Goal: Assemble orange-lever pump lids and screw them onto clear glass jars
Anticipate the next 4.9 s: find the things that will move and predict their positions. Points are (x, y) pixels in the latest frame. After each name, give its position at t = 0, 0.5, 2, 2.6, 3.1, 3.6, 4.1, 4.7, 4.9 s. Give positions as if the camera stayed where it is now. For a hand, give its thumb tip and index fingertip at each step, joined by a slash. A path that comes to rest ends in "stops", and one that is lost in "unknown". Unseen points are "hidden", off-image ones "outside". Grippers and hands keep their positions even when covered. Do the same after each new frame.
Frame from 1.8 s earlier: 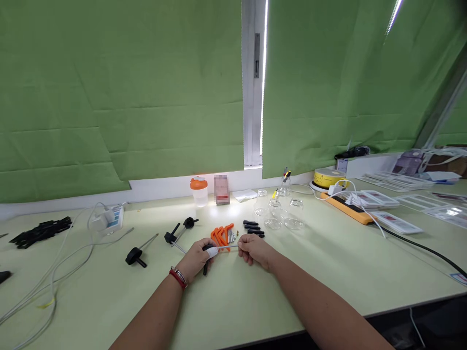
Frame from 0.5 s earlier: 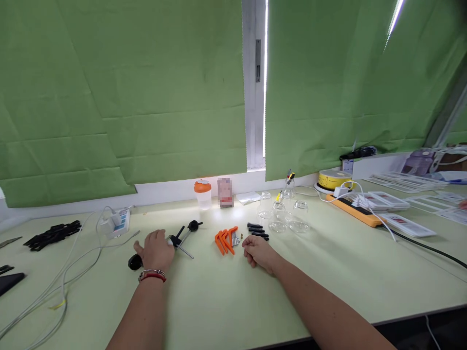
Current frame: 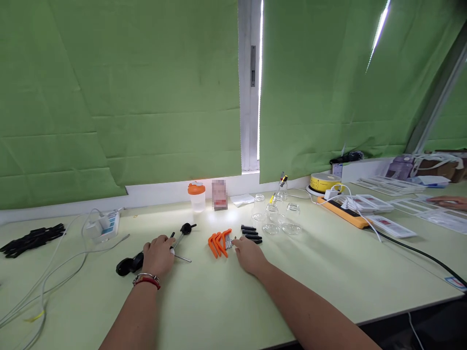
black pump lid with metal rod: (169, 249) (169, 252) (190, 237) (198, 243) (208, 259) stops
left hand: (169, 251)/(175, 242) (164, 260)/(174, 250) (191, 241)/(195, 233) (202, 246)/(203, 238) (212, 249)/(216, 258) (221, 256)/(215, 260) (217, 251)/(213, 262) stops
right hand: (239, 249)/(232, 248) (240, 252)/(237, 250) (241, 245)/(238, 247) (244, 236)/(242, 240) (238, 239)/(240, 241) (234, 244)/(238, 246) (237, 246)/(240, 246) stops

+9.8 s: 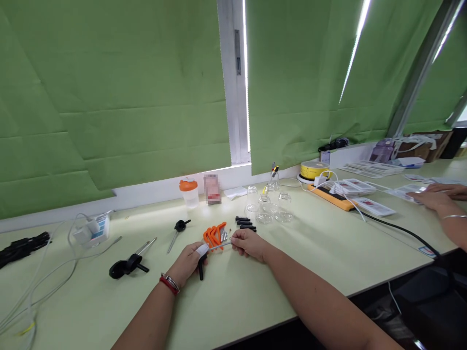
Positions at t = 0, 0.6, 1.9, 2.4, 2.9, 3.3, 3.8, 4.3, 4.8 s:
black pump lid with metal rod: (201, 256) (200, 257) (202, 253) (202, 253) (203, 254) (203, 254) (150, 248) (146, 251) (142, 255)
left hand: (209, 246)/(207, 257) (209, 246)/(207, 256) (214, 257)/(211, 253) (214, 256)/(214, 250) (215, 256)/(214, 249) (216, 257)/(215, 250) (158, 246)/(154, 247) (162, 246)/(160, 245) (167, 250)/(170, 253)

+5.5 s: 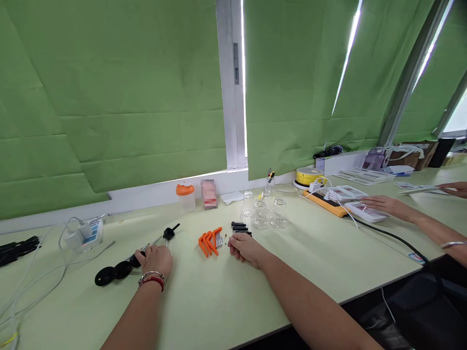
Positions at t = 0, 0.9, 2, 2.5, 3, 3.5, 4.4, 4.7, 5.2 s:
black pump lid with metal rod: (169, 234) (230, 229) (194, 262) (193, 261) (196, 260) (196, 261) (201, 260) stops
left hand: (161, 256)/(166, 256) (212, 259)/(222, 257) (207, 260)/(207, 264) (205, 257)/(207, 261) (205, 257)/(208, 260) (206, 256)/(208, 261) (208, 256)/(210, 262) stops
right hand: (229, 239)/(230, 247) (220, 243)/(218, 251) (228, 235)/(226, 241) (230, 235)/(229, 236) (227, 244)/(231, 246) (228, 247)/(232, 247) (229, 243)/(233, 250) (228, 242)/(234, 251) (228, 240)/(234, 251)

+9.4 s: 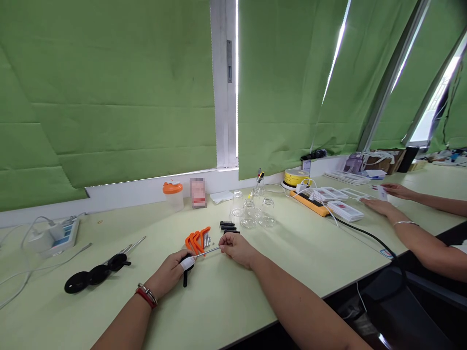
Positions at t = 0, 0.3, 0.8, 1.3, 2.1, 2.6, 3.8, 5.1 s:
black pump lid with metal rod: (186, 262) (186, 261) (186, 262) (186, 262) (186, 263) (184, 258) (139, 257) (139, 257)
bunch of orange levers: (196, 241) (196, 241) (196, 241) (196, 241) (196, 241) (196, 241) (198, 241) (182, 236)
black plastic spout: (232, 231) (232, 231) (232, 231) (232, 231) (232, 231) (232, 231) (232, 231) (227, 243)
left hand: (196, 256)/(196, 264) (196, 256)/(195, 263) (196, 256)/(196, 264) (196, 256)/(195, 263) (195, 257)/(196, 263) (191, 254)/(193, 256) (199, 254)/(199, 238) (197, 259)/(196, 242)
right hand: (220, 248)/(220, 246) (219, 248)/(221, 250) (218, 247)/(220, 249) (217, 244)/(221, 250) (218, 248)/(222, 254) (218, 243)/(223, 254) (217, 252)/(221, 257) (230, 246)/(226, 243)

